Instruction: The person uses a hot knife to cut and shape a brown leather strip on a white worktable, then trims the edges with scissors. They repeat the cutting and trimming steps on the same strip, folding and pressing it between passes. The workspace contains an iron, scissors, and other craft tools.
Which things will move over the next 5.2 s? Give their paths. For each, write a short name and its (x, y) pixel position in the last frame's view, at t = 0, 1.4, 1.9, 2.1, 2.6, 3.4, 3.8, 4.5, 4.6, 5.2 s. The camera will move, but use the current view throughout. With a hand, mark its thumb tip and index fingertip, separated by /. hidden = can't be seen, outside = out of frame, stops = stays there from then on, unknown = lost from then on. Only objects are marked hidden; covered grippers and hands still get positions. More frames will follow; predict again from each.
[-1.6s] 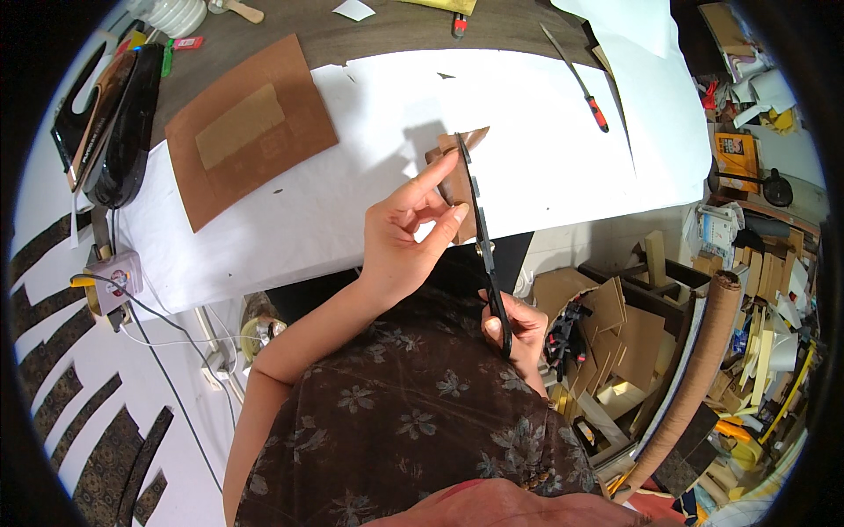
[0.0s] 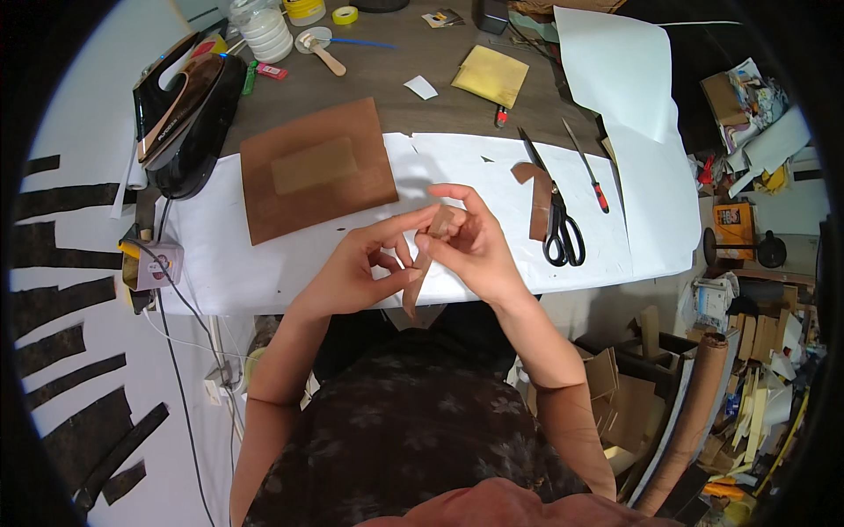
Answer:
narrow brown leather strip: (423, 260) (424, 247) (412, 253) (436, 274) (415, 219) (405, 230) (407, 236) (415, 244) stops
left hand: (413, 275)/(431, 212) (419, 265)/(418, 250) (375, 257)/(382, 242) (443, 266)/(452, 250) (409, 212)/(412, 210) (395, 265)/(405, 238) (394, 267)/(401, 236) (407, 271)/(404, 231) (402, 269)/(403, 230) (411, 278)/(415, 237)
right hand: (427, 244)/(432, 199) (444, 250)/(443, 242) (452, 258)/(451, 250) (457, 263)/(452, 253) (424, 241)/(427, 234) (418, 243)/(421, 240) (428, 259)/(420, 244) (435, 268)/(426, 249) (439, 274)/(426, 249) (437, 271)/(435, 259)

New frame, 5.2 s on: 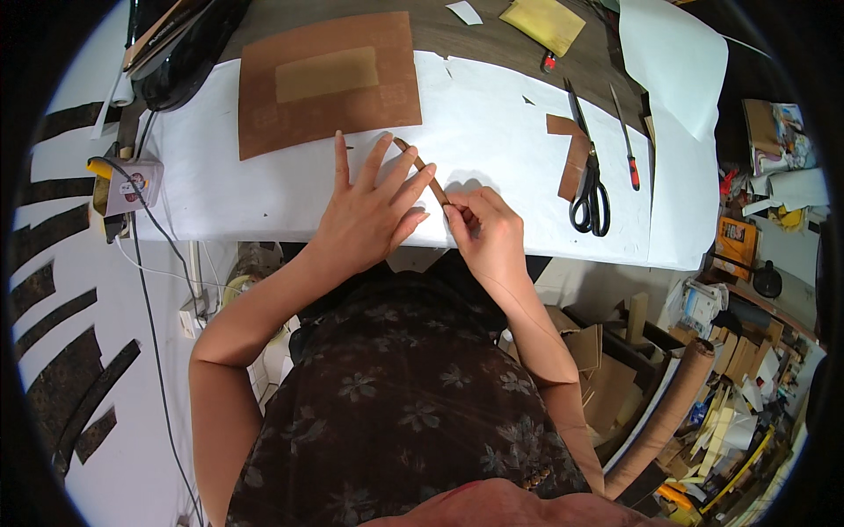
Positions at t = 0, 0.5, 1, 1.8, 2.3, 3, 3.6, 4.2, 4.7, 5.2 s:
narrow brown leather strip: (434, 184) (424, 178) (425, 181) (441, 172) (460, 160) (463, 172) (482, 198) (473, 153) (441, 186) (430, 195)
yellow-handled hot knife iron: (100, 167) (100, 167) (100, 167) (100, 167) hidden hidden (99, 186) hidden (562, 176) (505, 188)
left hand: (420, 215)/(432, 169) (418, 216)/(406, 158) (416, 214)/(420, 163) (416, 212)/(446, 164) (425, 195)/(466, 150) (414, 214)/(466, 167) (446, 197)/(479, 149) (446, 212)/(481, 168) (396, 230)/(441, 182) (379, 241)/(427, 196)
right hand: (450, 211)/(450, 198) (445, 197)/(442, 186) (451, 212)/(436, 186) (449, 212)/(443, 188) (468, 207)/(468, 180) (484, 201)/(479, 186) (88, 170)/(76, 172) unknown

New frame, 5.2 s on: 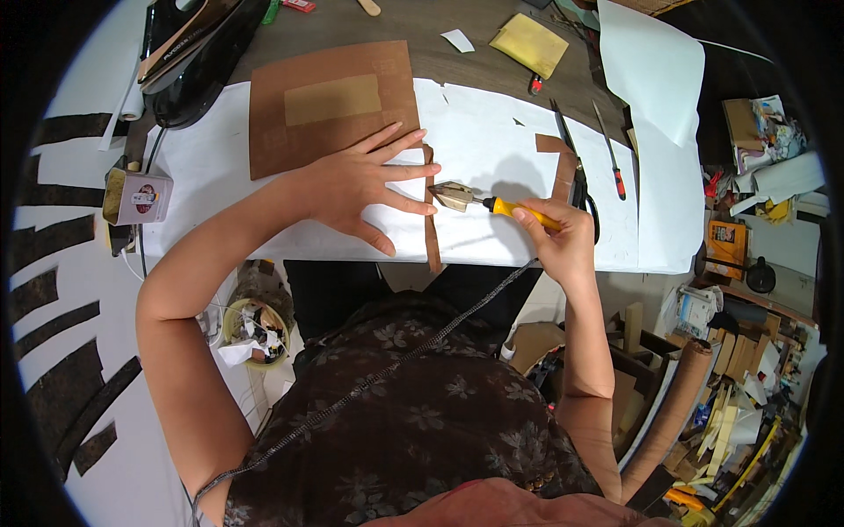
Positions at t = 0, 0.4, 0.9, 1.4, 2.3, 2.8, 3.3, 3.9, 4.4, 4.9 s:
narrow brown leather strip: (430, 215) (430, 215) (430, 216) (431, 215) (430, 216) (441, 202) (457, 197) (474, 192) (476, 184) (479, 191)
yellow-handled hot knife iron: (498, 206) (495, 197) (496, 198) (497, 204) (499, 203) (462, 41) (213, 109) (107, 196) stops
left hand: (382, 259)/(426, 215) (381, 259)/(427, 214) (381, 259)/(428, 215) (379, 258)/(427, 216) (379, 258)/(426, 215) (406, 252)/(443, 210) (431, 211)/(450, 158) (453, 238)/(474, 196) (454, 221)/(481, 167) (460, 223)/(476, 164)
right hand: (514, 212)/(519, 205) (510, 204)/(518, 195) (510, 205)/(517, 196) (511, 211)/(516, 199) (511, 208)/(518, 199) (517, 82)/(511, 61) (98, 186)/(104, 172) (521, 136)/(523, 133) (483, 208)/(490, 208) (486, 215)/(491, 209)

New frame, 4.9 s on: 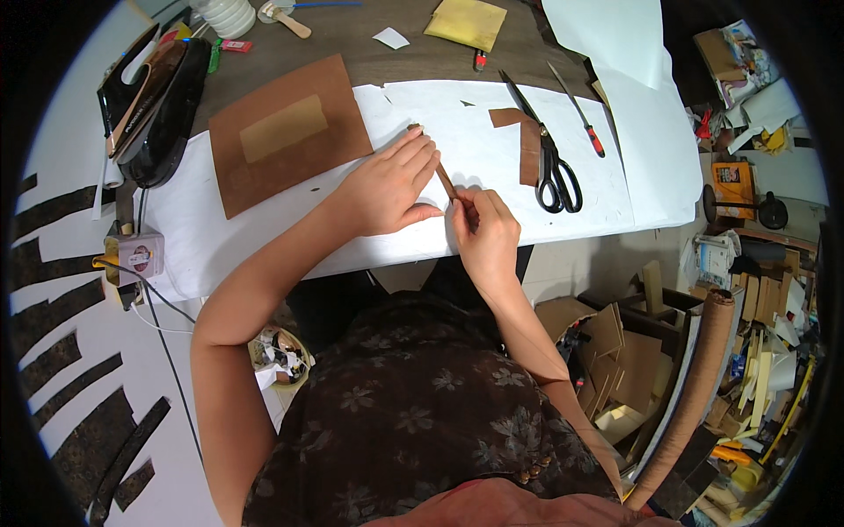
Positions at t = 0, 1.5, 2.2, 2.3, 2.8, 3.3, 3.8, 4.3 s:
left hand: (434, 216)/(437, 155) (427, 241)/(455, 192) (430, 230)/(446, 165) (430, 230)/(447, 164) (434, 241)/(462, 194) (423, 223)/(448, 158) (424, 235)/(451, 170) (429, 246)/(458, 191)
right hand: (459, 204)/(462, 196) (462, 216)/(474, 194) (474, 228)/(463, 203) (474, 228)/(461, 203) (475, 226)/(462, 202) (463, 214)/(457, 200) (466, 229)/(461, 199) (468, 228)/(463, 203)

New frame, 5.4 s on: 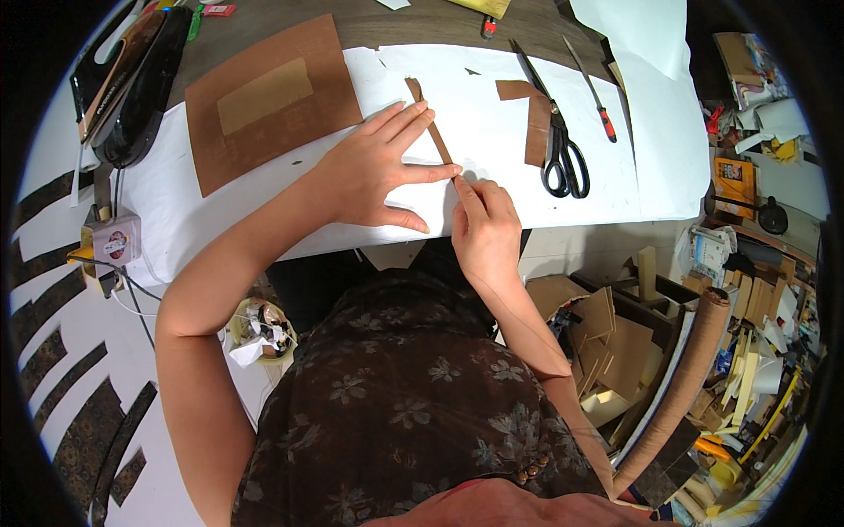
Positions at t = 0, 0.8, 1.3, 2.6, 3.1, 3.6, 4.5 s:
narrow brown leather strip: (439, 145) (440, 146) (418, 148) (412, 147) (388, 164) stops
yellow-handled hot knife iron: (82, 254) (82, 254) (82, 254) hidden (489, 174) (470, 164) (467, 169)
left hand: (421, 229)/(457, 169) (420, 232)/(458, 170) (389, 238)/(434, 181) (392, 229)/(425, 180) (357, 250)/(397, 200) stops
right hand: (465, 206)/(461, 181) (466, 209)/(461, 185) (498, 142)/(502, 123) unknown

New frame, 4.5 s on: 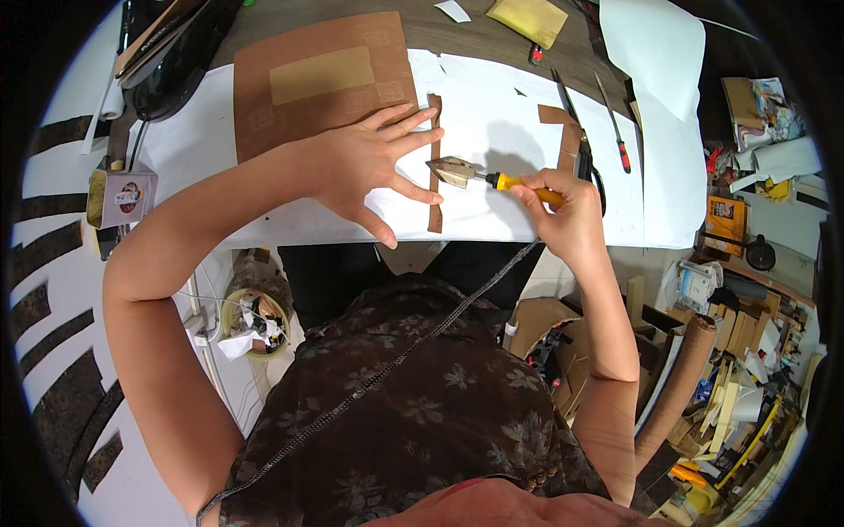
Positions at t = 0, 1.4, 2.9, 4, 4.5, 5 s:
narrow brown leather strip: (434, 165) (435, 162) (443, 159) (468, 147) (463, 139) (460, 141)
yellow-handled hot knife iron: (502, 180) (505, 192) (474, 40) (88, 215) stops
left hand: (388, 249)/(431, 201) (386, 251)/(432, 200) (405, 240)/(438, 198) (455, 223)/(477, 181) (436, 177)/(471, 154) (439, 183)/(467, 159)
right hand: (512, 189)/(522, 188) (516, 200)/(525, 198) (522, 79)/(524, 65) (473, 50)/(466, 45) (479, 187)/(494, 181) (477, 184)/(484, 184)

